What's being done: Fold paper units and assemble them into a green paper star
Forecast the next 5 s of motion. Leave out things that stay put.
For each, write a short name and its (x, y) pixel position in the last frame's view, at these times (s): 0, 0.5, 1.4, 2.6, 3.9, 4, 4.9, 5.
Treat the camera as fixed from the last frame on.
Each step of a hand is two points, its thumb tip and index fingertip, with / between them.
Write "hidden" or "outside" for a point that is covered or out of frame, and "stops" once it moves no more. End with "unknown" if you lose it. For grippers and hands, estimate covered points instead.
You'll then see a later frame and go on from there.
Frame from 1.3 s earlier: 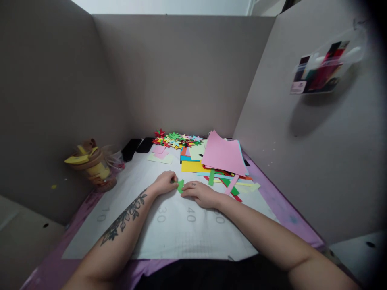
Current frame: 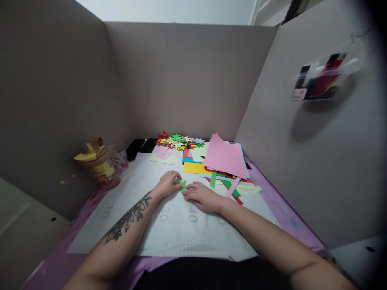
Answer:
folded green paper unit: (183, 186) (183, 186) (186, 178) (186, 182) (185, 179) (185, 180) (180, 179) (178, 177)
left hand: (181, 186)/(181, 180) (179, 185)/(180, 184) (188, 183)/(184, 176) (188, 184)/(188, 185) (189, 185)/(188, 184) (190, 185)/(187, 185) (188, 181)/(185, 179) (187, 180)/(184, 178)
right hand: (191, 201)/(185, 203) (192, 201)/(185, 198) (194, 180)/(195, 184) (192, 184)/(191, 184) (193, 183)/(193, 180) stops

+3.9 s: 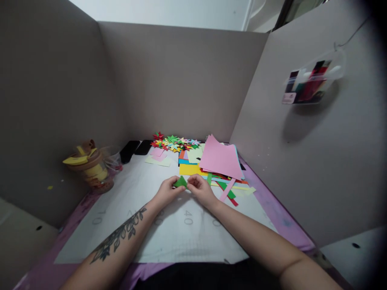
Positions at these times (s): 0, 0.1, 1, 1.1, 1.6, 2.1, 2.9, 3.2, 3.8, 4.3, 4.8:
folded green paper unit: (181, 182) (181, 183) (176, 181) (174, 180) (178, 181) (179, 182) (181, 182) (185, 181) (186, 183) (188, 183) (189, 183)
left hand: (184, 188)/(183, 187) (185, 188)/(183, 188) (183, 184)/(180, 181) (182, 183)/(179, 181) (183, 186)/(181, 176) (184, 185)/(181, 176) (184, 185)/(183, 178) (183, 183)/(183, 184) (183, 185)/(185, 186) (184, 188)/(189, 189) (186, 192)/(190, 189)
right hand: (188, 185)/(188, 182) (187, 185)/(189, 182) (187, 185)/(188, 185) (188, 186)/(189, 183) (190, 185)/(189, 186) (190, 184)/(189, 186) (191, 182)/(189, 185) (192, 181)/(190, 181) (188, 184)/(190, 186) (189, 186)/(189, 183) (192, 184)/(195, 177)

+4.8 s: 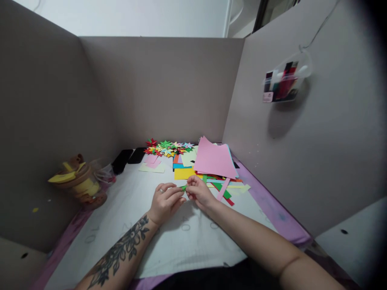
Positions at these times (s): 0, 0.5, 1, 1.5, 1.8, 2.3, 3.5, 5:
folded green paper unit: (183, 188) (182, 193) (180, 193) (179, 194) (176, 203) (176, 205) (175, 185) (178, 183)
left hand: (180, 198)/(184, 195) (180, 192)/(180, 193) (179, 192)/(179, 196) (178, 190)/(180, 189) (180, 193)/(179, 197) (183, 193)/(180, 198) (174, 189)/(171, 181) (181, 192)/(175, 179)
right hand: (186, 189)/(189, 182) (185, 191)/(185, 186) (185, 189)/(185, 186) (185, 191)/(185, 187) (184, 194)/(184, 189) stops

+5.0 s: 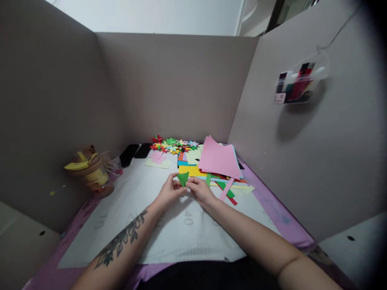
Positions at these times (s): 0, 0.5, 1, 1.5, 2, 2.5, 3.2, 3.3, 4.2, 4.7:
folded green paper unit: (183, 179) (189, 179) (191, 182) (191, 181) (190, 180) (193, 179) (191, 180) (192, 181) (185, 174) (183, 187)
left hand: (186, 188)/(181, 175) (183, 186)/(179, 176) (183, 186)/(184, 184) (183, 185)/(186, 184) (184, 184)/(181, 184) (184, 185)/(180, 182) (182, 186)/(183, 188) (182, 186)/(183, 189) (186, 190)/(185, 191) (181, 186)/(179, 183)

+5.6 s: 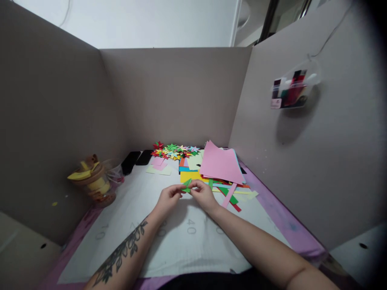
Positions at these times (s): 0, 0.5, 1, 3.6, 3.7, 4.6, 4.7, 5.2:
folded green paper unit: (187, 186) (187, 185) (185, 187) (175, 185) (176, 185) (180, 191) stops
left hand: (180, 194)/(186, 188) (182, 190)/(182, 191) (185, 192)/(183, 187) (174, 186)/(172, 191) (174, 186)/(172, 191) (178, 189)/(177, 192) stops

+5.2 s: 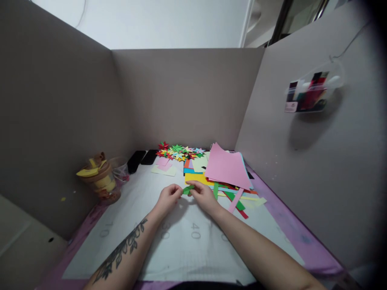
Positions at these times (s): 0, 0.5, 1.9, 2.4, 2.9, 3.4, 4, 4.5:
folded green paper unit: (187, 190) (189, 192) (188, 192) (187, 196) (189, 198) (188, 194) (187, 198) (187, 193)
left hand: (183, 190)/(182, 193) (183, 191)/(184, 193) (186, 191)/(187, 193) (187, 192)/(186, 196) (188, 194)/(187, 197) (184, 191)/(185, 194) (186, 193)/(186, 197) (190, 199)/(188, 189)
right hand: (192, 190)/(186, 183) (195, 191)/(187, 186) (190, 189)/(190, 191) (190, 193)/(187, 194) (191, 194)/(189, 196) (191, 192)/(191, 192) (190, 192)/(190, 191) (192, 190)/(196, 185)

